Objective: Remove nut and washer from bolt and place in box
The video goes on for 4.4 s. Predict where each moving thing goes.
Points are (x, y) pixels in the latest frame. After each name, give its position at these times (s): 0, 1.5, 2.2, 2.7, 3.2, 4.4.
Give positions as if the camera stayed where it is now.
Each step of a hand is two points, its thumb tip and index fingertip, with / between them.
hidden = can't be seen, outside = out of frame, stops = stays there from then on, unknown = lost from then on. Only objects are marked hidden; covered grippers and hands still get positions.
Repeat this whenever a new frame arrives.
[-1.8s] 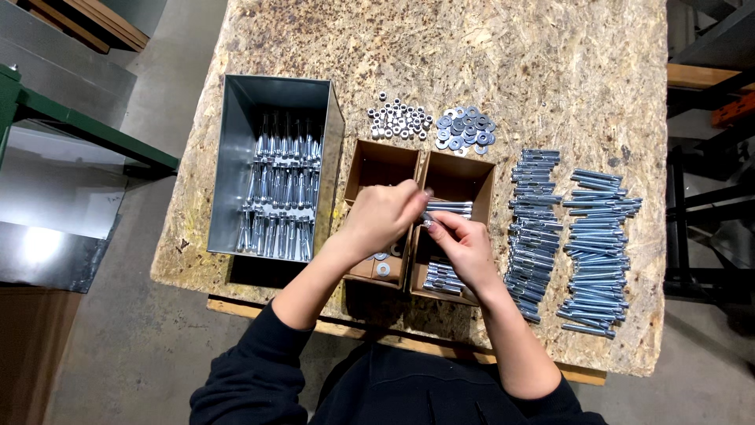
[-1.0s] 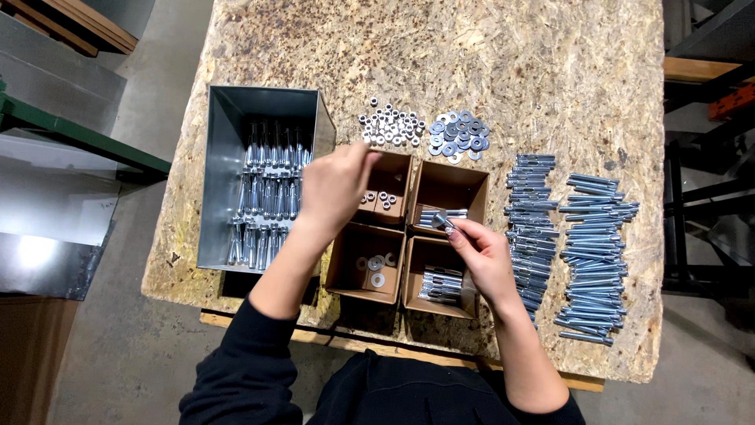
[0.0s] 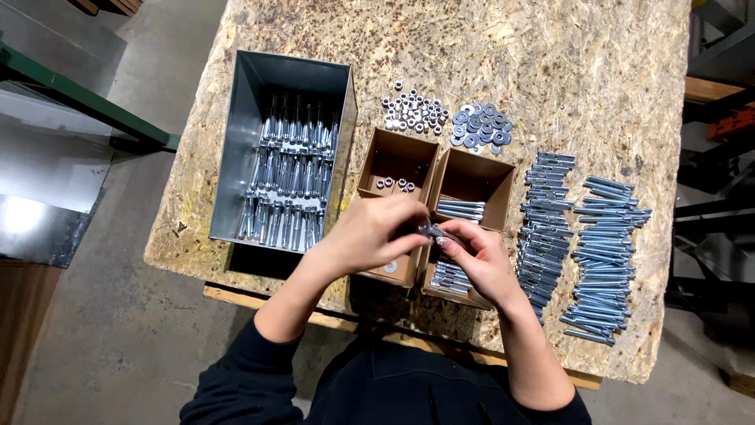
long steel bolt: (436, 234) (570, 235) (538, 239) (515, 232) hidden (467, 182)
left hand: (428, 242)/(429, 216) (450, 255)/(455, 252) (464, 260)/(466, 259) (496, 233)/(504, 230) (461, 194)/(459, 194) (259, 196)/(259, 196)
right hand: (439, 241)/(431, 233) (582, 243)/(572, 241) (559, 243)/(546, 238) (541, 232)/(526, 208) (593, 234)/(584, 213) (454, 253)/(436, 246)

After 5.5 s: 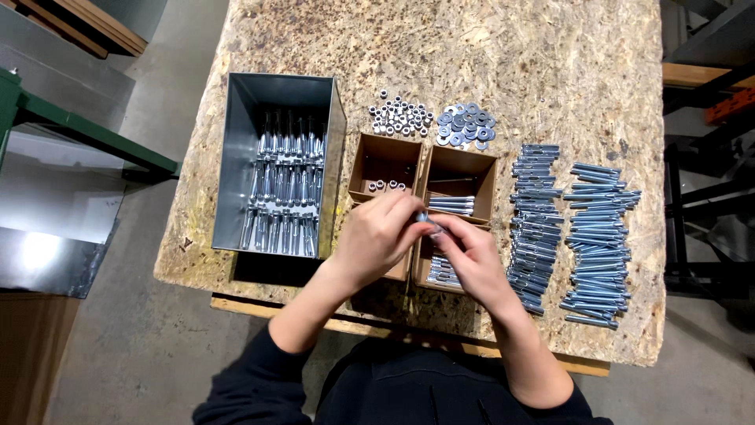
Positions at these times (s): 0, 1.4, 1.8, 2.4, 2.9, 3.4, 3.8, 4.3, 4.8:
long steel bolt: (429, 222) (423, 205) (419, 193) (436, 187) (447, 190) (425, 210) (419, 215) (457, 209) (464, 222)
small steel nut: (419, 216) (416, 199) (409, 189) hidden hidden hidden hidden hidden hidden
flat steel washer: (422, 218) (421, 204) (414, 192) (431, 184) (443, 187) (420, 209) (403, 211) hidden hidden
steel bolt sleeve: (433, 224) (428, 207) (422, 195) (438, 190) (451, 192) (428, 212) (421, 216) (458, 210) (461, 221)
left hand: (433, 225)/(423, 209) (411, 201)/(417, 190) (410, 169)/(394, 199) (394, 166)/(385, 160) (382, 138)/(372, 139) (413, 213)/(420, 194) (400, 214)/(402, 200) (376, 249)/(375, 246) (450, 229)/(453, 224)
right hand: (433, 234)/(422, 219) (427, 208)/(418, 207) (424, 196)/(419, 193) (444, 193)/(436, 187) (454, 195)/(447, 190) (426, 215)/(419, 212) (427, 222)/(420, 217) (465, 213)/(453, 211) (469, 219)/(450, 227)

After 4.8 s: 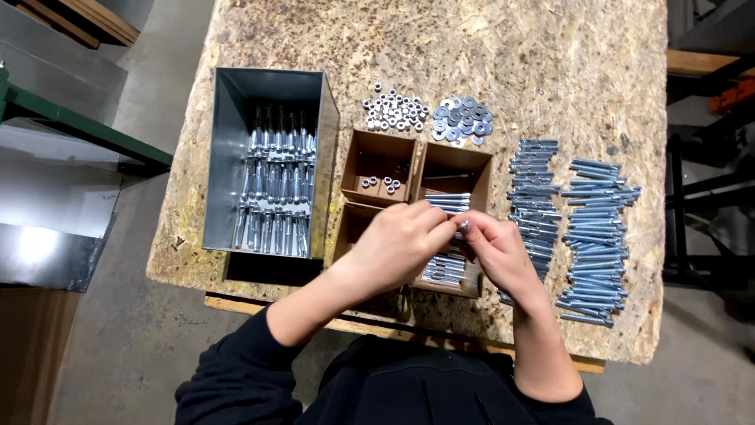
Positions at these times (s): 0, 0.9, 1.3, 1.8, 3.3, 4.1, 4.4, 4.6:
long steel bolt: (458, 224) (500, 231) (501, 227) (506, 205) hidden hidden hidden hidden
long steel bolt: hidden hidden hidden hidden hidden (285, 197) (400, 217) (415, 227)
small steel nut: hidden hidden hidden hidden hidden hidden (382, 208) (403, 222)
flat steel washer: hidden hidden hidden hidden hidden (276, 179) (387, 209) (408, 224)
steel bolt sleeve: hidden hidden hidden hidden hidden (288, 200) (404, 219) (418, 229)
left hand: (442, 234)/(445, 229) (446, 250)/(447, 252) (449, 234)/(450, 236) (472, 203)/(478, 196) (272, 199)/(274, 187) (281, 188)/(271, 173) (397, 219)/(385, 202) (412, 232)/(405, 218)
right hand: (463, 222)/(443, 229) (514, 224)/(506, 235) (519, 219)/(508, 236) (517, 203)/(513, 185) (456, 226)/(439, 222) (417, 236)/(402, 232) (410, 239)/(407, 206) (421, 235)/(409, 226)

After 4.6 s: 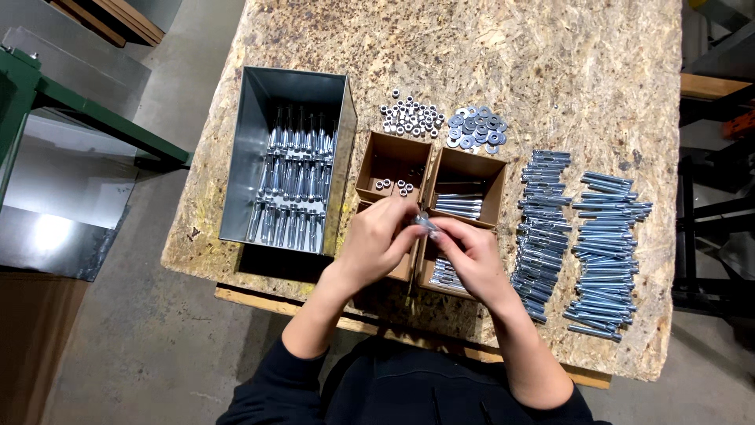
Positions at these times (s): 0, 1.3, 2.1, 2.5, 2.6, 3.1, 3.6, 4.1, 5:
long steel bolt: (427, 224) (426, 225) (432, 222) (432, 220) (442, 216) (461, 214) (443, 225) (418, 235) (440, 217)
flat steel washer: (421, 221) (423, 223) (428, 221) (434, 221) (437, 214) (456, 212) (437, 224) (405, 232) hidden
steel bolt sleeve: (431, 227) (430, 228) (436, 224) (439, 225) (445, 219) (464, 216) (448, 227) (422, 236) (441, 217)
left hand: (425, 228)/(418, 215) (416, 221)/(411, 218) (430, 198)/(410, 223) (419, 202)/(415, 212) (407, 181)/(400, 188) (401, 157)/(391, 152) (387, 205)/(387, 201) (415, 246)/(409, 220) (425, 230)/(408, 219)
right hand: (433, 233)/(422, 223) (429, 230)/(420, 226) (433, 226)/(427, 220) (437, 226)/(430, 218) (448, 223)/(443, 214) (468, 218)/(462, 211) (448, 229)/(441, 222) (427, 239)/(420, 234) (439, 224)/(432, 208)

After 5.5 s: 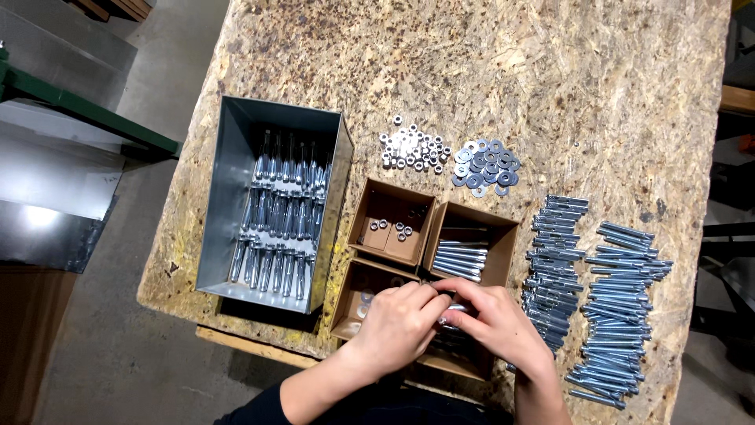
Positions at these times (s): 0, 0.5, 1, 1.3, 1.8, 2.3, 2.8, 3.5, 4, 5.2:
long steel bolt: (455, 307) (451, 299) (457, 295) (462, 289) (535, 297) (533, 352) (517, 351) hidden hidden hidden
steel bolt sleeve: (452, 307) (448, 300) (452, 297) (442, 291) hidden hidden hidden hidden hidden hidden
left hand: (438, 316)/(444, 300) (449, 306)/(440, 296) (454, 308)/(448, 294) (438, 294)/(438, 288) (456, 319)/(455, 317) (457, 312)/(454, 316) (450, 311)/(462, 309) (455, 248)/(456, 249) (461, 231)/(460, 234) (254, 215)/(256, 215)
right hand: (440, 313)/(431, 292) (456, 293)/(450, 289) (460, 289)/(466, 303) (488, 281)/(481, 292) (551, 291)/(542, 311) (552, 346)/(542, 366) (546, 351)/(524, 339) (573, 321)/(580, 290) (568, 326)/(569, 303) (403, 331)/(394, 318)

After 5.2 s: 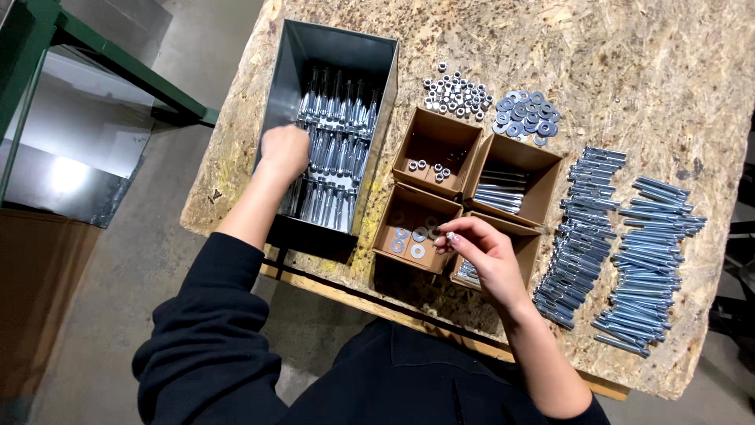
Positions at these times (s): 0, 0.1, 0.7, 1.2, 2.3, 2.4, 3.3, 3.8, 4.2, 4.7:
steel bolt with sleeve and washer: hidden hidden hidden (465, 208) (478, 232) (477, 232) (477, 215) stops
small steel nut: hidden hidden hidden (447, 192) (469, 226) (469, 226) (469, 207) stops
left hand: (297, 150)/(297, 152) (301, 170)/(300, 166) (287, 166)/(288, 164) (464, 204)/(453, 185) (466, 225)/(465, 221) (466, 225)/(464, 224) (467, 205)/(460, 204) (473, 200)/(467, 201) (480, 188)/(473, 191) (476, 181)/(448, 210)
right hand: (452, 236)/(442, 226) (454, 234)/(445, 224) (457, 236)/(447, 226) (473, 241)/(480, 201) (485, 237)/(474, 228) (484, 237)/(474, 228) (485, 220)/(474, 211) (487, 217)/(478, 208) stops

